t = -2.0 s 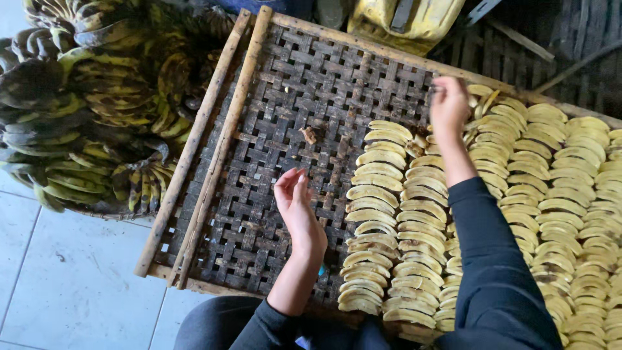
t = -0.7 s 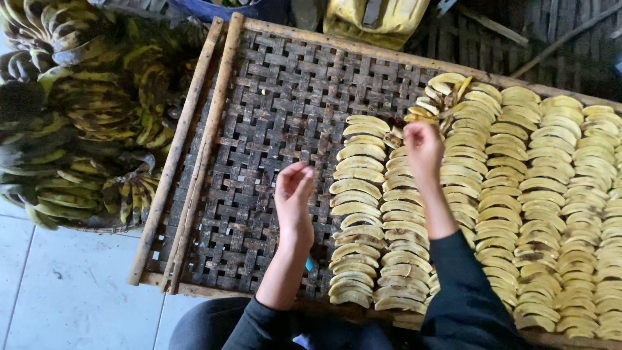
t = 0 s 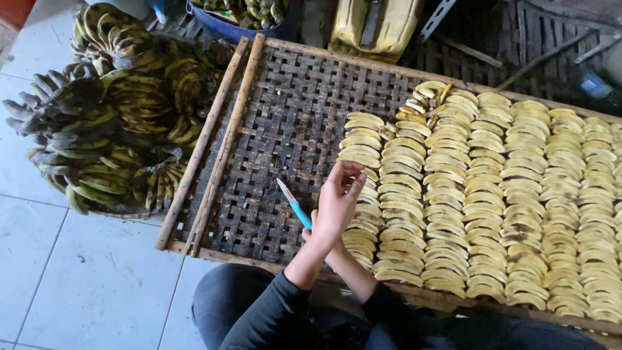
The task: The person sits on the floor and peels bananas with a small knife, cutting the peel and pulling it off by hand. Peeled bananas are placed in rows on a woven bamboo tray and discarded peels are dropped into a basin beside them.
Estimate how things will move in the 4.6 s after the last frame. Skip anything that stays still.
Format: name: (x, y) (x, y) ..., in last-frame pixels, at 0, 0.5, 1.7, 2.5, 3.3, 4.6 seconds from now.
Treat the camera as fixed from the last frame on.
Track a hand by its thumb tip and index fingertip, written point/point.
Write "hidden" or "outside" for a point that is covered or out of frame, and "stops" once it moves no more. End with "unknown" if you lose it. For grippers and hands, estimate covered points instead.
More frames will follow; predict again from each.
small knife with turquoise handle: (295, 206) (432, 266) (563, 276) (368, 303) (264, 236) (236, 217)
green basin with orange rim: hidden hidden hidden hidden outside (84, 319)
left hand: (366, 176)/(362, 169) (421, 211)/(420, 207) (341, 242)/(343, 235) (292, 261)/(300, 253) (148, 277)/(142, 272) (177, 248)/(152, 246)
right hand: (291, 222)/(294, 216) (400, 246)/(394, 242) (485, 275)/(484, 267) (364, 282)/(371, 267) (295, 225)/(301, 226) (281, 217)/(288, 218)

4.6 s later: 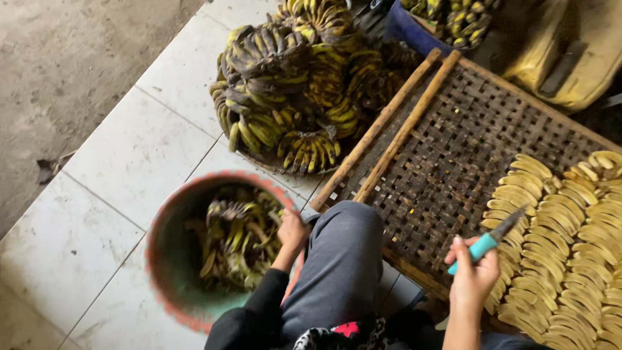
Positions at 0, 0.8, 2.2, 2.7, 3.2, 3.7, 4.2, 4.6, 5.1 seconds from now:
small knife with turquoise handle: (490, 239) (492, 244) (530, 219) (508, 216) (490, 222) (495, 209) (524, 216) (525, 233) (563, 226)
green basin with orange rim: (227, 251) (241, 221) stops
small bunch of green bananas: (231, 214) (253, 184) (413, 223) (438, 208) (433, 203) (433, 202) (443, 204) (439, 203) (463, 218)
small banana: hidden hidden hidden hidden hidden hidden hidden (500, 228) (499, 208)
left hand: (308, 220)/(288, 210) (257, 195)/(264, 181) (427, 210)/(444, 208) (421, 216)/(450, 182) (455, 225)/(455, 211) (481, 168)/(462, 171) (495, 218)/(495, 195) (503, 246)/(514, 220) (277, 297)/(275, 301)
right hand: (457, 241)/(466, 244) (476, 245)/(474, 246) (518, 234)/(515, 230) (496, 231)/(500, 210) (481, 234)/(480, 221) (489, 217)/(487, 204) (516, 220)/(528, 211) (503, 229)/(504, 222) (537, 217)/(538, 213)

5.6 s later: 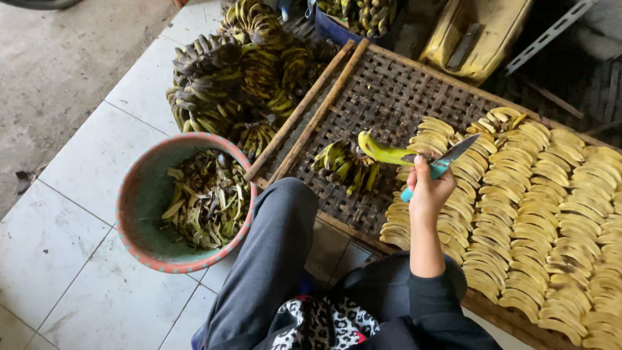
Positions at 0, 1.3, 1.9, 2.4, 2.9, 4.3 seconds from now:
small knife with turquoise handle: (440, 165) hidden (359, 131) (376, 158) hidden (361, 152)
small banana: (385, 153) (363, 133) (354, 137) (317, 120) (306, 139) (356, 142)
left hand: (225, 289)/(224, 292) (352, 147)/(352, 127) (345, 139)/(353, 124) (312, 113)/(314, 105) (327, 136)/(337, 133) (358, 126)/(369, 129)
right hand: (418, 157)/(421, 153) (368, 139)/(374, 124) (366, 140)/(366, 133) (379, 150)/(373, 160) (297, 126)/(300, 120) (366, 157)/(365, 149)

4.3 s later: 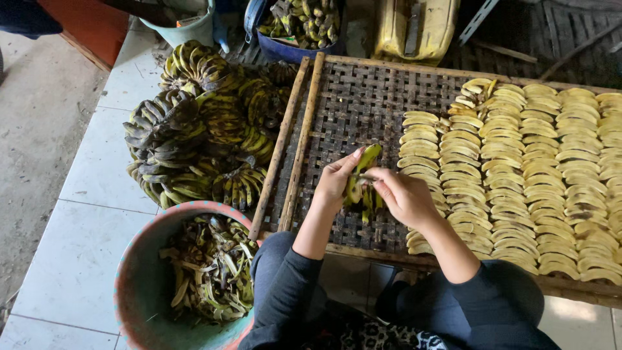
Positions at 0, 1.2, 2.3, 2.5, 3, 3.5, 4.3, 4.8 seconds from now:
small knife with turquoise handle: (369, 180) (360, 176) (359, 151) (386, 157) (403, 156) (432, 173) (359, 161) (362, 163)
small banana: (360, 170) (333, 152) (342, 156) (353, 165) (341, 157) (367, 163) (337, 165) (318, 182)
banana peel: hidden hidden hidden hidden hidden (315, 158) (327, 156) (347, 172)
left hand: (355, 153)/(367, 151) (323, 155)/(330, 144) (332, 159)/(343, 158) (338, 158)/(353, 161) (345, 163)/(345, 157) (303, 158)/(312, 146) (334, 159)/(334, 152) (312, 164)/(294, 155)
right hand: (377, 183)/(372, 175) (346, 183)/(352, 177) (338, 158)/(354, 132) (361, 165)/(362, 152) (376, 165)/(376, 158) (397, 170)/(397, 163) (349, 167)/(355, 164) (347, 171)/(356, 179)

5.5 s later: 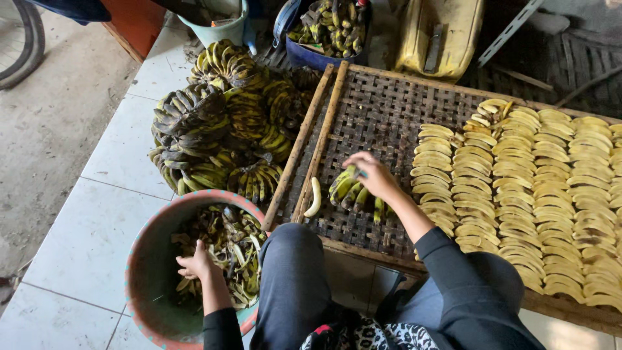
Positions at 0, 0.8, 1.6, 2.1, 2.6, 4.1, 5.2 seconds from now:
small knife with turquoise handle: (361, 173) hidden (398, 167) (374, 150) (378, 160) (375, 156) (391, 156)
small banana: hidden (384, 153) (372, 171) (335, 151) (356, 151) (353, 148) (341, 146)
left hand: (198, 235)/(172, 249) (380, 163)/(369, 152) (366, 169)/(372, 154) (331, 147)/(341, 139) (356, 156)/(359, 140) (347, 149)/(351, 139) (336, 144)/(330, 126)
right hand: (341, 170)/(337, 163) (395, 163)/(401, 141) (405, 151)/(388, 164) (375, 157)/(374, 162) (370, 154)/(376, 152) (364, 157)/(369, 152) (378, 147)/(378, 159)

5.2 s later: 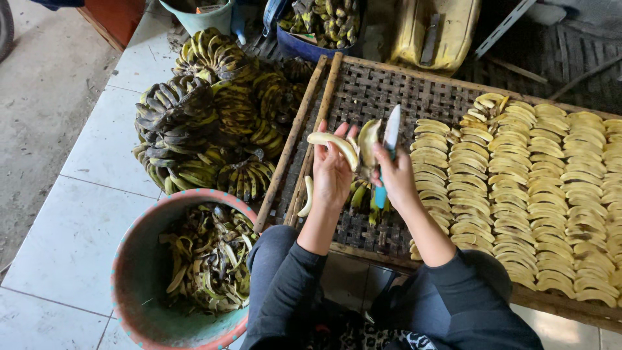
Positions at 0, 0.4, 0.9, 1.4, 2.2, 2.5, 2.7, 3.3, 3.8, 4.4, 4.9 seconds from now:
small knife with turquoise handle: (388, 156) (373, 161) (392, 153) (352, 164) (377, 167) (378, 170) (375, 172) (381, 182) (399, 157) hidden hidden
small bunch of green bananas: (364, 195) (364, 195) (364, 195) (364, 195) (364, 195) (364, 195) (364, 195) (354, 181) (371, 185) stops
small banana: (335, 145) (333, 152) (299, 145) (308, 166) (319, 195) stops
banana peel: (368, 141) (362, 144) (379, 139) (341, 152) (204, 218) (207, 253) hidden hidden hidden hidden hidden
left hand: (330, 143)/(324, 123) (328, 145)/(330, 134) (314, 143)/(304, 131) (323, 150)/(343, 150) (214, 214)/(209, 219) (221, 246)/(207, 249) (231, 258)/(207, 253) (339, 145)/(337, 136) (389, 172)/(374, 151) (381, 170)/(393, 169) (383, 162)/(384, 143)
right hand: (374, 146)/(374, 158) (355, 160)/(357, 163) (377, 147)/(378, 152) (341, 170)/(347, 169) (369, 171)/(368, 158) (370, 174)/(369, 162) (368, 175)/(367, 166) (362, 185)/(364, 182) (379, 157)/(386, 161) (408, 162)/(406, 143) (403, 154)/(399, 153)

